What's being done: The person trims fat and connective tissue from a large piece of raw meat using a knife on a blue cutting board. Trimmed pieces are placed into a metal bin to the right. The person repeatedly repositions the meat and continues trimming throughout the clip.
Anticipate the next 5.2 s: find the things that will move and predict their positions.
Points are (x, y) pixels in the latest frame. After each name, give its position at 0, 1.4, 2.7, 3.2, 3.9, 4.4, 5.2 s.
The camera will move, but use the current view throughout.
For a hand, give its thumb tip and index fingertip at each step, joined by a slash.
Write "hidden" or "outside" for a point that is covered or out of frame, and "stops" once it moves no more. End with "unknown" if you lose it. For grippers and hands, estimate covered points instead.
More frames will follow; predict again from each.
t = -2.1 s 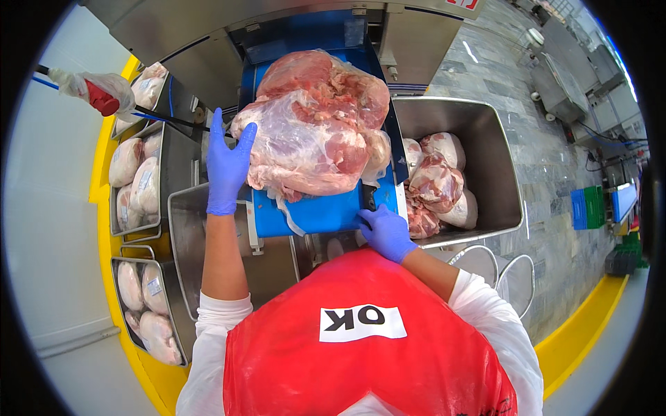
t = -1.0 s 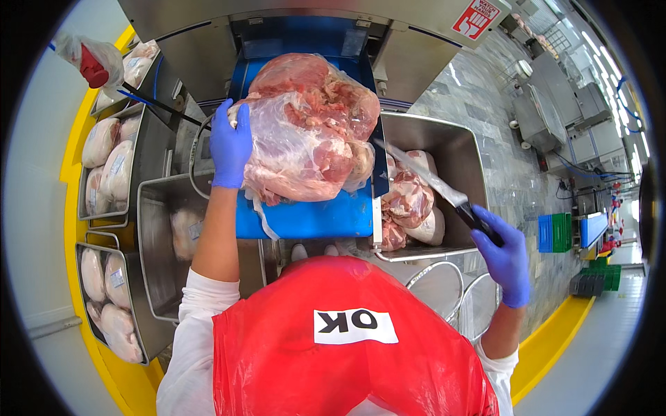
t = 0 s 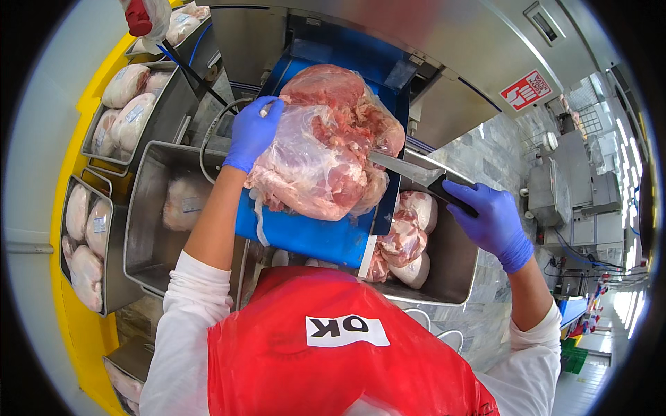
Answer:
black-handled knife: (425, 178) (440, 194) hidden (397, 154) (420, 205) (406, 185) hidden
left hand: (281, 102)/(276, 100) (273, 100)/(269, 99) (281, 107)/(276, 104) (275, 104)/(271, 100) (265, 103)/(266, 101) (270, 109)/(272, 103) (278, 110)/(272, 106)
right hand: (454, 208)/(448, 186) (460, 239)/(464, 219) (367, 100)/(372, 97) (419, 182)/(413, 167) (442, 247)/(443, 227) (433, 223)/(428, 205) (339, 135)/(336, 126)

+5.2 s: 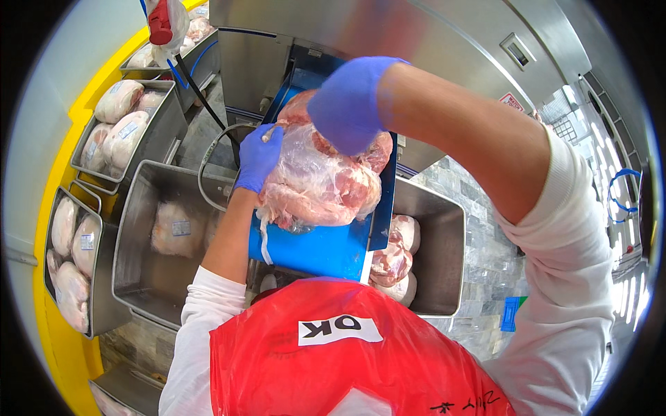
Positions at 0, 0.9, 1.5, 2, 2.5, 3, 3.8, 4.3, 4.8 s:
black-handled knife: hidden (397, 229) (347, 257) (341, 237) stops
large plastic-wrapped piece of raw meat: (321, 163) (318, 159) (317, 163) (338, 160) (330, 156) (331, 157) (324, 157) (327, 158) (320, 157)
left hand: (280, 129)/(273, 125) (271, 123)/(265, 120) (281, 121)/(267, 100) (335, 200)/(337, 160) (312, 194)/(311, 156) (298, 186)/(290, 146) (277, 134)/(264, 111) (281, 134)/(266, 113) (282, 136)/(268, 117)
right hand: (352, 140)/(346, 135) (411, 269)/(423, 244) (350, 295)/(363, 277) (362, 190)/(374, 173) (359, 174)/(359, 175) (359, 169)/(360, 159) (358, 174)/(356, 165) (360, 184)/(365, 168) (382, 163)/(386, 163)

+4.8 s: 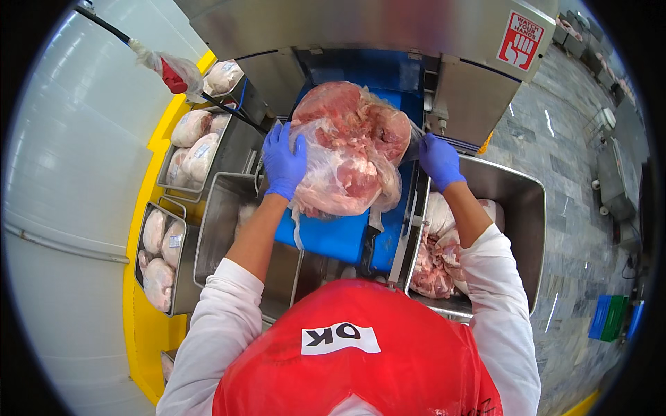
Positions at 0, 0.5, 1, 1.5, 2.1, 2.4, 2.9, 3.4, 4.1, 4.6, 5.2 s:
black-handled knife: (375, 224) (375, 224) (375, 224) (375, 224) (375, 224) (375, 224) (375, 226) (375, 236) (432, 219) (427, 171) (415, 203)
right hand: (419, 144)/(425, 143) (376, 165)/(380, 152) (376, 157)/(379, 155) (372, 160)/(375, 164) (380, 154)/(374, 169) (379, 153)/(380, 156) (362, 241)/(371, 235) (371, 269)/(387, 256) (447, 267)/(456, 241) (459, 199)/(450, 177) (430, 242)/(433, 215)

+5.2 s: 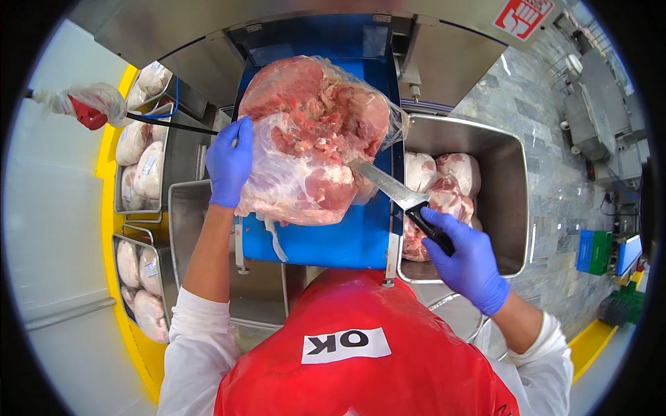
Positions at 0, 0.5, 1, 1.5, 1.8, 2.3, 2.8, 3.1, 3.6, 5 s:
black-handled knife: (404, 198) (367, 216) (397, 213) (351, 199) (365, 217) (389, 231) (396, 214) (391, 210) (391, 208) (377, 222)
large plastic-wrapped piece of raw meat: (310, 139) (300, 137) (305, 137) (306, 137) (304, 137) (303, 138) stops
right hand: (429, 245)/(429, 215) (366, 254)/(379, 232) (406, 260)/(417, 229) (339, 238)/(363, 212) (367, 262)/(385, 233) (404, 277)/(410, 246) (419, 259)/(418, 229) (419, 245)/(406, 228) (422, 246)/(413, 224) (384, 264)/(391, 237)

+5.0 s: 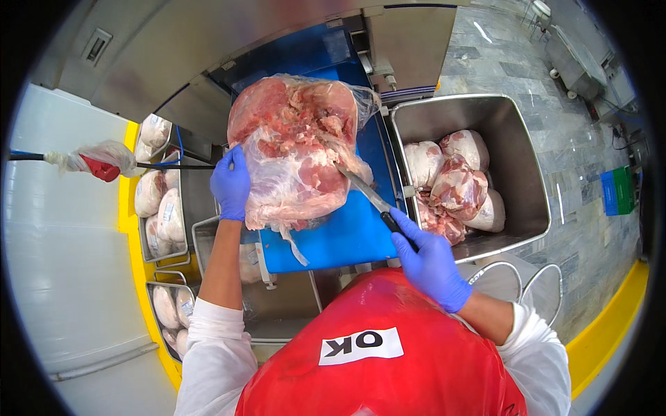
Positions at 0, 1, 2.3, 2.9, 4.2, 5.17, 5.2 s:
right hand: (394, 240)/(394, 213) (396, 229)/(393, 201) (375, 251)/(381, 222) (375, 255)/(379, 228) (343, 140)/(349, 140) (318, 113)/(320, 122) (320, 112)/(320, 122)

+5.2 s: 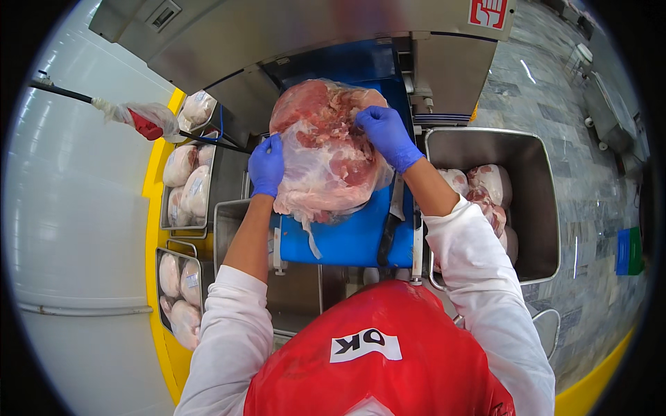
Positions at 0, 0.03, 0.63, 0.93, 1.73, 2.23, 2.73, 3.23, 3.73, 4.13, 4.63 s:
right hand: (356, 114)/(356, 123) (358, 114)/(356, 123) (363, 123)/(361, 130) (359, 128)/(362, 130) (356, 131)/(355, 132) (360, 128)/(355, 123) (360, 131)/(362, 126) (366, 122)/(368, 119) (361, 132)/(360, 125) (363, 129)/(360, 127) (367, 130)/(363, 125)

